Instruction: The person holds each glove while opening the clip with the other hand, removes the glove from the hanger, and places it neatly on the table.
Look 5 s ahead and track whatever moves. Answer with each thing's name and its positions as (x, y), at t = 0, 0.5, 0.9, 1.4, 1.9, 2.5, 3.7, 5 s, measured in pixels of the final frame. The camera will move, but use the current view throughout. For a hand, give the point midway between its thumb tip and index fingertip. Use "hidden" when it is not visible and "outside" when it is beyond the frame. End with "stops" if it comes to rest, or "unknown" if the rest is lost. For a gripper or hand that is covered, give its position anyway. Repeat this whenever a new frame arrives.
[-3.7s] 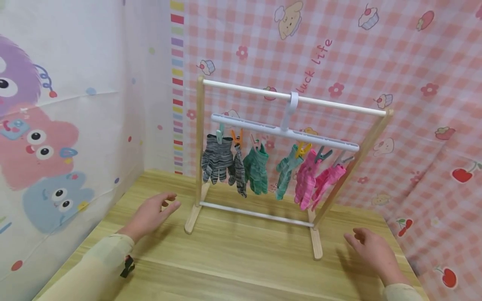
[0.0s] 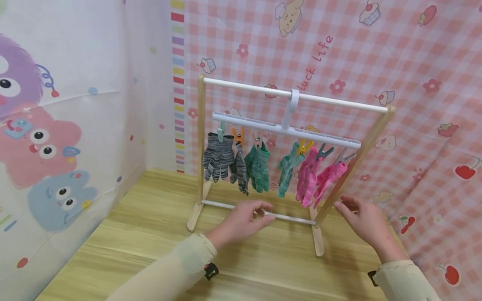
pink knit glove: (328, 178) (328, 178) (328, 178) (328, 178) (328, 178) (330, 172) (322, 168) (330, 183)
left hand: (272, 210) (302, 210) (314, 204) (329, 200) (331, 197) (325, 186) (323, 187) (317, 195)
right hand: (331, 198) (333, 188) (337, 185) (342, 178) (343, 172) (344, 160) (326, 143) (335, 152)

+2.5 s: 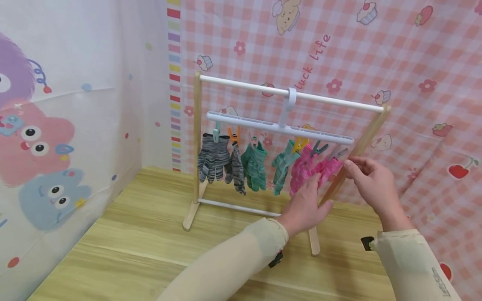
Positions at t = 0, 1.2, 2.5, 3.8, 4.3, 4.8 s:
pink knit glove: (326, 171) (318, 167) (326, 182) (325, 182) (324, 183) (323, 186)
left hand: (321, 185) (319, 186) (313, 194) (316, 196) (315, 198) (314, 202)
right hand: (340, 159) (322, 142) (331, 151) (335, 155) stops

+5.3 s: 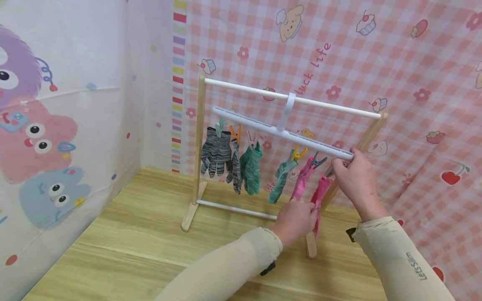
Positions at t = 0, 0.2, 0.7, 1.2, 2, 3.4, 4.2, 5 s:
pink knit glove: (320, 197) (321, 202) (320, 225) (313, 231) (313, 252) (312, 278) (309, 282) (308, 281)
left hand: (311, 211) (312, 215) (314, 225) (309, 224) (309, 245) (301, 279) (294, 288) (294, 282)
right hand: (336, 161) (335, 160) (335, 154) (335, 155) (334, 157) (335, 173) (327, 181) (326, 181)

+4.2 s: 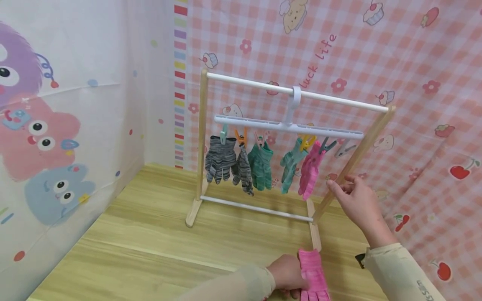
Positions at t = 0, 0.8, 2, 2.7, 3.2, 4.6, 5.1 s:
pink knit glove: (310, 171) (310, 171) (310, 171) (310, 165) (306, 164) stops
left hand: (299, 283) (299, 277) (307, 192) (307, 181) (306, 180) (303, 172) (299, 169)
right hand: (332, 177) (331, 177) (328, 163) (324, 145) (320, 139) (315, 143) (313, 144)

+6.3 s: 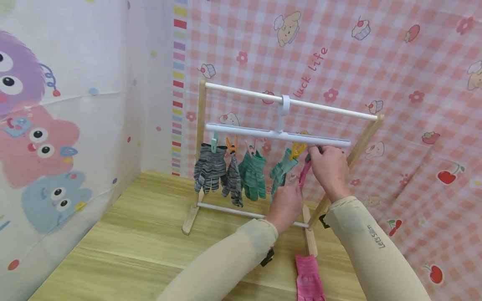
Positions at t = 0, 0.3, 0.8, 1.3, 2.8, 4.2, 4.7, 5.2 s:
pink knit glove: (304, 174) (312, 198) (302, 212) (289, 231) (280, 272) stops
green knit glove: (281, 171) (281, 171) (281, 171) (281, 171) (281, 171) (281, 171) (281, 171) (284, 157)
left hand: (297, 184) (299, 195) (294, 201) (281, 216) (278, 260) (266, 232) (283, 198) (281, 168)
right hand: (306, 152) (307, 152) (308, 150) (310, 150) (307, 159) (302, 161) (299, 160) (296, 155)

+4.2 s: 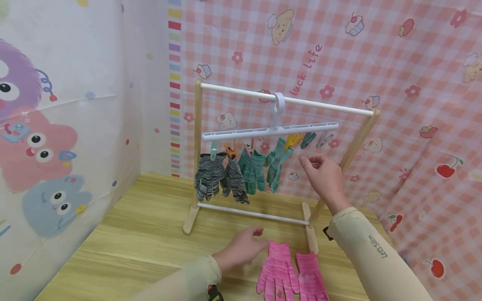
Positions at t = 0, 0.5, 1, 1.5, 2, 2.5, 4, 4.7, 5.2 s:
green knit glove: (276, 163) (276, 163) (279, 155) (281, 152) (278, 154) (283, 159) (285, 200) (267, 227) (253, 244)
left hand: (266, 230) (282, 196) (279, 166) (276, 160) (276, 164) (281, 168) (286, 189) (266, 213) (253, 229)
right hand: (300, 158) (297, 158) (294, 153) (291, 147) (287, 146) (287, 148) (288, 150) (288, 146) (287, 150)

